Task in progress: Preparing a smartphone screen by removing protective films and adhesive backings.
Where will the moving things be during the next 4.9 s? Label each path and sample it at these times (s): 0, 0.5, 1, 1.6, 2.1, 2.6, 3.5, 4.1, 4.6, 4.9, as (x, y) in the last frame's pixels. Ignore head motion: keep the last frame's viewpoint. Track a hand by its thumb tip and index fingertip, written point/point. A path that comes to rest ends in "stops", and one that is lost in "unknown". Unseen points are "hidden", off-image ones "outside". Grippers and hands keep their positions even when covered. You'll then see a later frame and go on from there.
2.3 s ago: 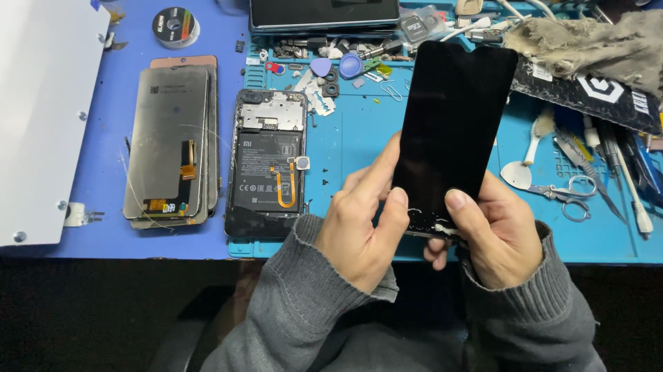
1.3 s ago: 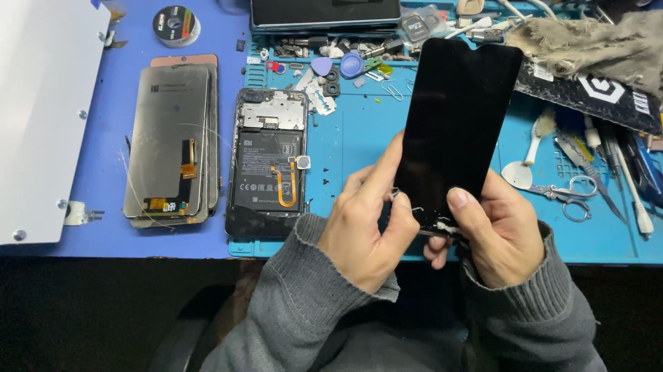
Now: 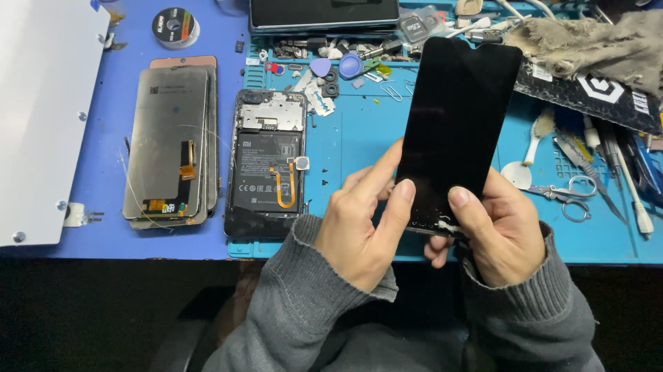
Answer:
left hand: (406, 190)/(405, 135) (402, 184)/(409, 140) (406, 189)/(409, 137) (401, 191)/(410, 143) (398, 195)/(416, 153) (399, 205)/(409, 143) (404, 204)/(408, 142) (403, 210)/(413, 144) (404, 206)/(415, 143) (404, 194)/(417, 145)

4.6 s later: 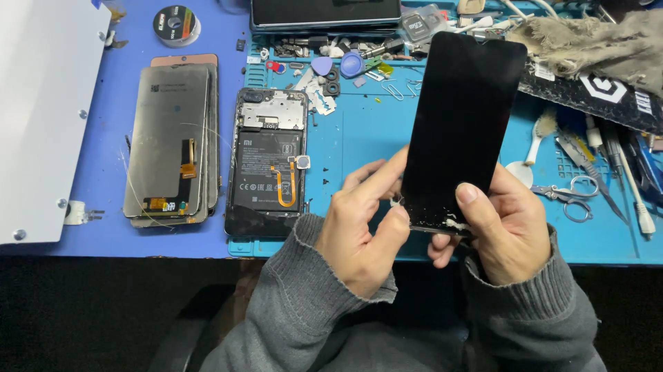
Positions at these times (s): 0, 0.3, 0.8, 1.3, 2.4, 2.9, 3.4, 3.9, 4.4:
black smartphone screen panel: (461, 131) (462, 130) (465, 129) (465, 129) (472, 126) stops
left hand: (405, 206)/(416, 143) (405, 194)/(418, 145) (411, 194)/(415, 141) (410, 198)/(421, 142) (397, 204)/(424, 150) (398, 205)/(418, 143) (400, 198)/(418, 138) (401, 206)/(417, 143) (402, 205)/(418, 141)
right hand: (462, 188)/(447, 174) (464, 184)/(447, 168) (465, 185)/(450, 175) (465, 185)/(449, 171) (469, 184)/(457, 165) (468, 185)/(457, 169) (470, 183)/(457, 167) stops

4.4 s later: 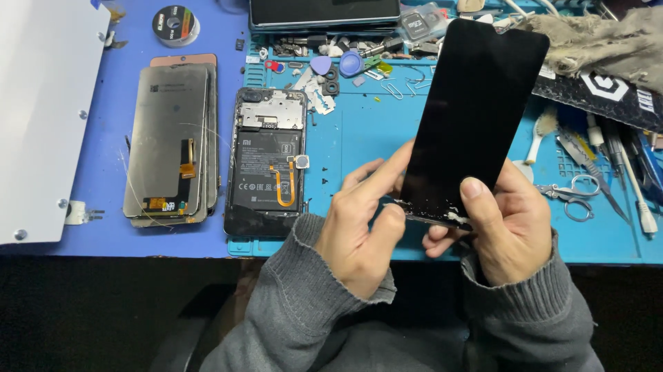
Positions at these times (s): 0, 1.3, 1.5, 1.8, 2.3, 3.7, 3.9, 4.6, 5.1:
black smartphone screen panel: (472, 123) (477, 121) (475, 124) (483, 120) (483, 122) (480, 121) (479, 122) (485, 118) (497, 126)
left hand: (399, 205)/(416, 141) (409, 194)/(421, 144) (399, 203)/(418, 146) (413, 188)/(424, 142) (414, 195)/(424, 146) (410, 198)/(422, 147) (397, 198)/(421, 146) (394, 194)/(428, 150) (380, 173)/(403, 155)
right hand: (468, 183)/(456, 163) (472, 178)/(462, 162) (471, 181)/(462, 163) (474, 181)/(464, 164) (473, 182)/(466, 166) (475, 177)/(465, 163) (474, 178)/(463, 163) (479, 175)/(467, 158) (493, 181)/(485, 166)

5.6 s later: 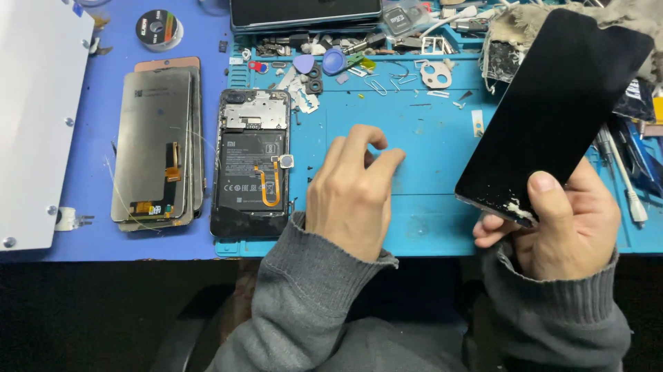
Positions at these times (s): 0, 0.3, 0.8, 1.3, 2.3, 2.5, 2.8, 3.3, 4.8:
black smartphone screen panel: (551, 119) (550, 117) (534, 125) (520, 132) (525, 118) (533, 91) (494, 91) (415, 82) (444, 102)
left hand: (378, 166)/(399, 161) (370, 173)/(396, 142) (386, 161)/(397, 153) (374, 169)/(406, 145) (391, 151)/(417, 122) (363, 142)/(363, 110) (366, 150)/(380, 117) (399, 166)/(403, 150) (409, 180)/(421, 164)
right hand: (535, 169)/(523, 149) (533, 169)/(523, 152) (526, 173)/(514, 160) (517, 177)/(502, 163) (522, 168)/(508, 148) (531, 146)/(517, 120) (489, 158)/(472, 136) (444, 182)/(449, 146) (426, 186)/(447, 153)

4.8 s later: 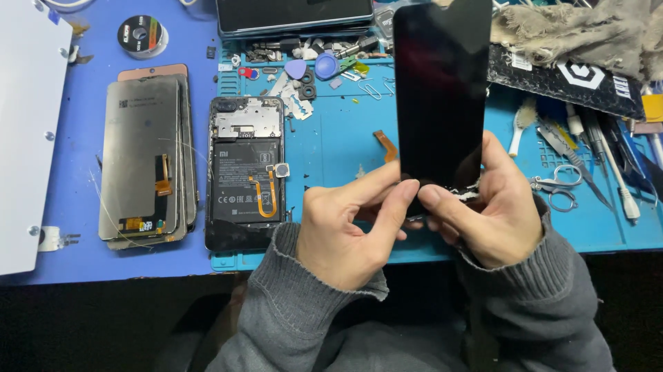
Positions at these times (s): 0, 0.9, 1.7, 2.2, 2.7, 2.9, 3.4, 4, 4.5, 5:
black smartphone screen panel: (441, 106) (437, 106) (441, 103) (440, 102) (444, 101) (440, 109) (436, 109) (415, 90) (403, 109) (389, 111)
left hand: (410, 188)/(420, 170) (399, 179)/(401, 136) (403, 183)/(398, 139) (397, 181)/(391, 134) (394, 179)/(389, 134) (390, 175)/(384, 132) (389, 176)/(382, 131) (389, 177)/(373, 127) (408, 178)/(374, 149) (397, 175)/(364, 119)
right hand: (425, 190)/(444, 157) (423, 206)/(434, 158) (438, 184)/(437, 140) (434, 188)/(429, 141) (427, 198)/(423, 147) (441, 206)/(418, 162) (451, 198)/(412, 156) (450, 184)/(450, 148) (423, 202)/(414, 162) (419, 196)/(418, 155)

